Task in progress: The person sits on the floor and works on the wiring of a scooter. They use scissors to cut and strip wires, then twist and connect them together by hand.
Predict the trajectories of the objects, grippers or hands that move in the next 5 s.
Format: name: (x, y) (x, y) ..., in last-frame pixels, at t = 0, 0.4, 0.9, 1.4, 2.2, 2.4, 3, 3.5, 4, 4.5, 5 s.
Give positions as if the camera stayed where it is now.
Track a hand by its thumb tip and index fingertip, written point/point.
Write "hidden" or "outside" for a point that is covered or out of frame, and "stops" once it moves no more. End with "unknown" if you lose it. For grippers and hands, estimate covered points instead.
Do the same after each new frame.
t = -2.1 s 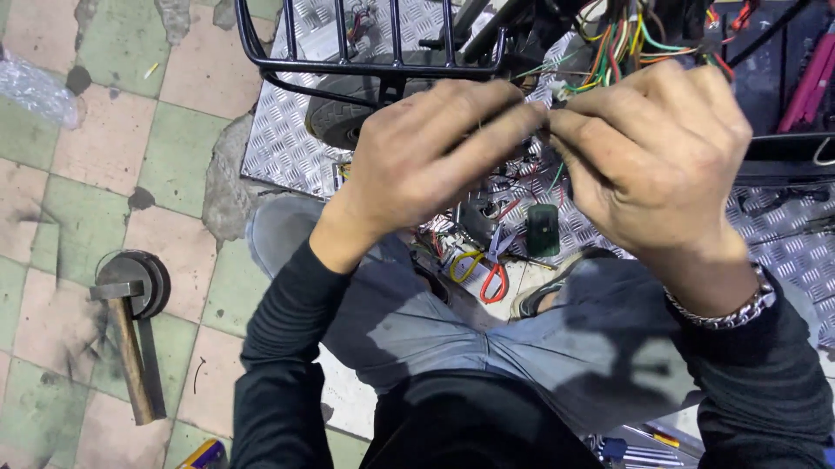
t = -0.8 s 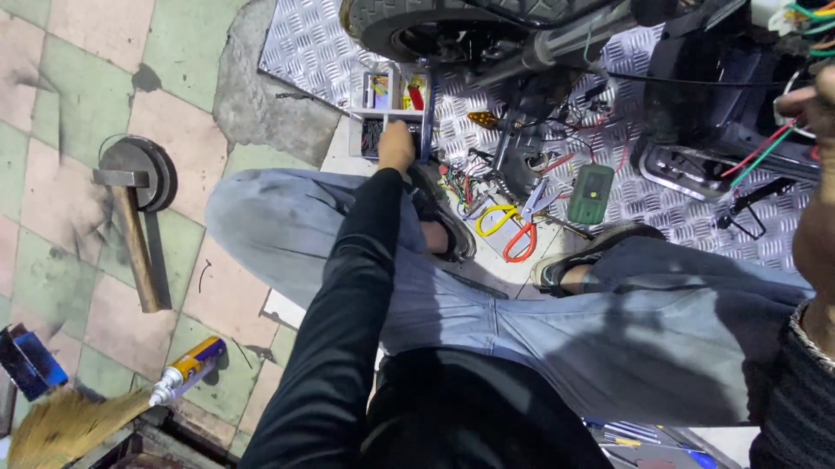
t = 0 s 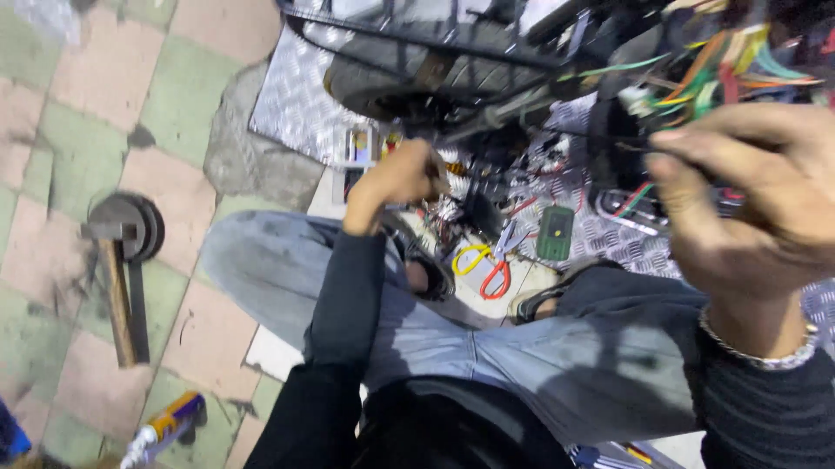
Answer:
thin cable with red, green and black leads: (648, 167) (638, 168) (628, 175) (623, 175) (617, 170) (613, 172) stops
small black heat-shrink tube: hidden (586, 73) (594, 67) (581, 65) (578, 60) (578, 59) (576, 64) (579, 63) (575, 68) (579, 77) (605, 103)
left hand: (431, 192)/(430, 178) (580, 101)/(564, 68) (589, 97)/(580, 69) (574, 97)/(567, 77) (572, 93)/(565, 75) (576, 93)/(562, 78) (572, 95)/(557, 79) (570, 88)/(568, 83) (566, 94)/(561, 82) (565, 101)/(551, 78) (590, 123)/(562, 95)
right hand: (653, 141)/(676, 136) (640, 164)/(673, 148) (636, 169)/(661, 154) (630, 169)/(658, 150) (622, 171)/(650, 151) (619, 173)/(647, 155) (618, 178)/(643, 161) (623, 177)/(645, 161) (614, 179)/(636, 163) stops

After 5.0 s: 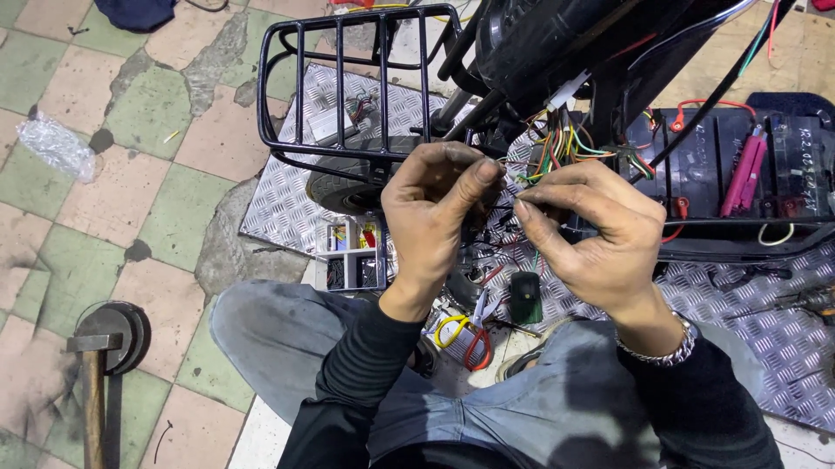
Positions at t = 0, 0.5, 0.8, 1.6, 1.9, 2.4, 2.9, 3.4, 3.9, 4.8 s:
thin cable with red, green and black leads: (514, 206) (551, 194) (595, 200) (682, 179) (678, 184) (686, 171) (729, 125) (713, 109) (730, 114) (705, 109)
black scooter cable with red and green wire ends: (759, 42) (759, 42) (759, 42) (759, 42) (736, 76) (729, 57) (721, 38) (712, 17) (696, 4) outside
small black heat-shrink tube: (500, 162) (548, 186) (609, 180) hidden hidden hidden hidden hidden hidden hidden
left hand: (491, 173)/(475, 159) (537, 198)/(499, 152) (596, 192)/(597, 169) (779, 114)/(751, 107) (746, 84)/(827, 30) (753, 97)/(825, 46) (740, 80)/(776, 51) (731, 73)/(785, 26) (750, 73)/(790, 57) (702, 57)/(712, 59)
right hand: (521, 209)/(528, 196) (552, 205)/(570, 151) (602, 196)/(612, 153) (690, 162)/(705, 140) (699, 165)/(712, 148) (696, 158)/(716, 142) (720, 124)/(736, 107) (693, 96)/(708, 90) (714, 89)/(725, 89) (716, 84)/(710, 76)

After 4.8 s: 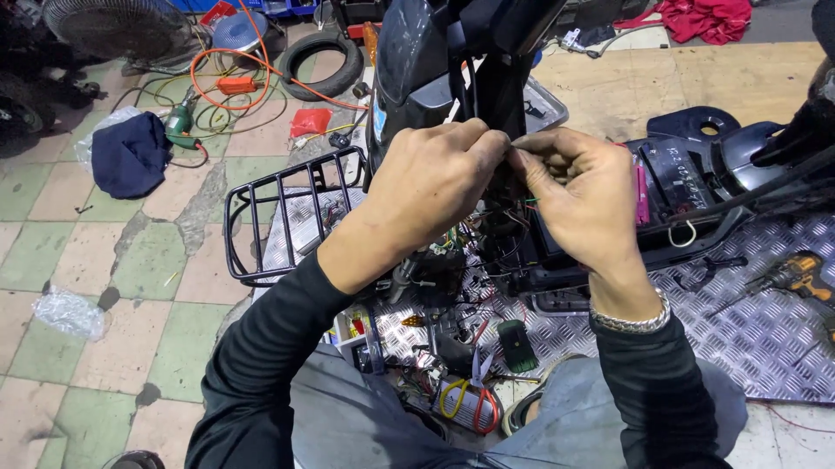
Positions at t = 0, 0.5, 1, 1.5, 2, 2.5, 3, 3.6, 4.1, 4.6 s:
black scooter cable with red and green wire ends: (472, 98) (478, 91) (486, 90) (491, 93) (493, 97) (496, 121) (498, 123) hidden hidden hidden
left hand: (488, 145)/(498, 143) (490, 155)/(496, 145) (491, 153)/(502, 143) (494, 154)/(502, 150) (501, 154)/(503, 152) (495, 181)/(502, 170) (496, 192)/(495, 175) (487, 156)/(508, 103) (482, 154)/(508, 80) (496, 148)/(506, 121)

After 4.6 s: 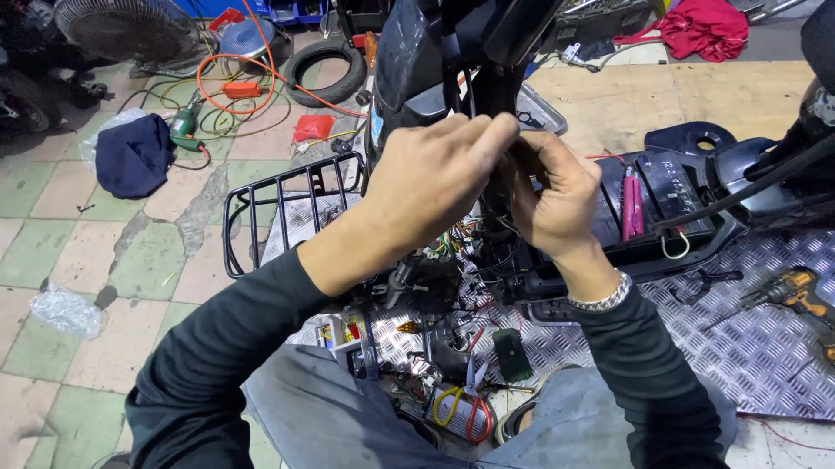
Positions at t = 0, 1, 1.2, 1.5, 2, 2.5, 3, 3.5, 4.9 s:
thin cable with red, green and black leads: (509, 169) (492, 159) (491, 160) (480, 171) (476, 176) (454, 191) (432, 193) (462, 202) (483, 206)
black scooter cable with red and green wire ends: hidden (462, 93) (464, 93) (463, 101) (460, 114) (441, 142) (429, 145) (456, 149) (475, 148)
left hand: (490, 150)/(500, 123) (481, 157)/(481, 130) (478, 159)/(479, 131) (471, 171)/(470, 139) (460, 175)/(457, 148) (435, 193)/(451, 188) (416, 178)/(419, 180) (441, 177)/(426, 199) (452, 181)/(456, 175)
right hand: (509, 157)/(508, 138) (499, 147)/(498, 151) (495, 147)/(497, 152) (486, 157)/(500, 144) (478, 161)/(486, 150) (454, 181)/(446, 173) (439, 180)/(431, 165) (464, 182)/(461, 165) (477, 178)/(473, 174)

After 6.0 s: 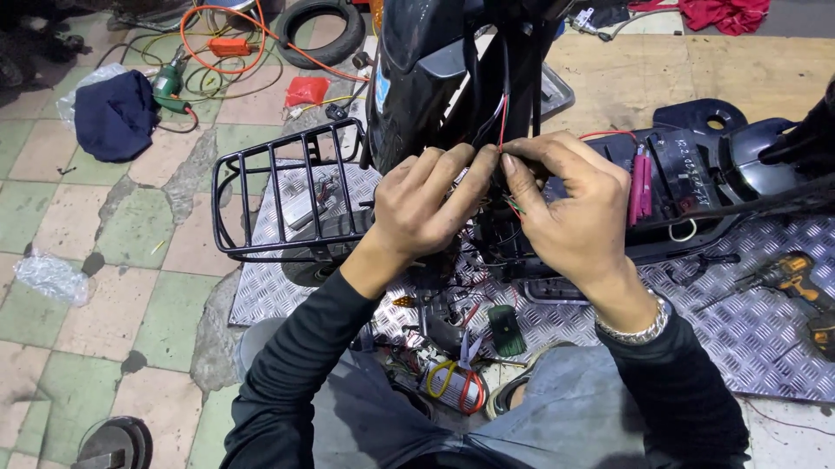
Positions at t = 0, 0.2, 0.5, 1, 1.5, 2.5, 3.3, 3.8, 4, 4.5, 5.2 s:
thin cable with red, green and black leads: (506, 186) (504, 188) (499, 186) (503, 188) (498, 187) (500, 187) (495, 194) (492, 199) (490, 200) (482, 197) (482, 193)
black scooter cable with red and green wire ends: (504, 120) (500, 119) (493, 122) (496, 119) (495, 124) (494, 116) (499, 122) (497, 118) (495, 116) (493, 126) (487, 128)
left hand: (481, 170)/(494, 144) (485, 164)/(490, 149) (480, 168)/(481, 164) (474, 164)/(487, 146) (479, 162)/(477, 151) (478, 154)/(491, 134) (464, 142)/(471, 153) (496, 156)/(499, 143) (493, 151)/(495, 143) (489, 177)/(489, 161) (489, 172)/(481, 163)
right hand: (508, 150)/(504, 149) (505, 151)/(502, 151) (502, 154)/(497, 153) (501, 152)/(498, 150) (501, 153)/(496, 151) (493, 172)/(491, 160) (488, 182)/(492, 164) (494, 185)/(492, 180) (491, 188)/(491, 187) (482, 188)/(484, 182) (480, 188)/(479, 187)

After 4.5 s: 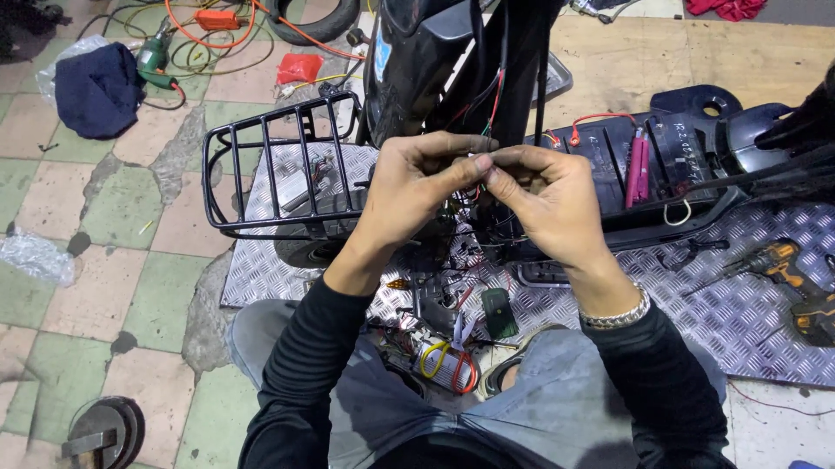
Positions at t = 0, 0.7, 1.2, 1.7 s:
left hand: (490, 158)/(490, 143) (490, 154)/(481, 145) (485, 145)/(481, 140) (483, 130)/(476, 125)

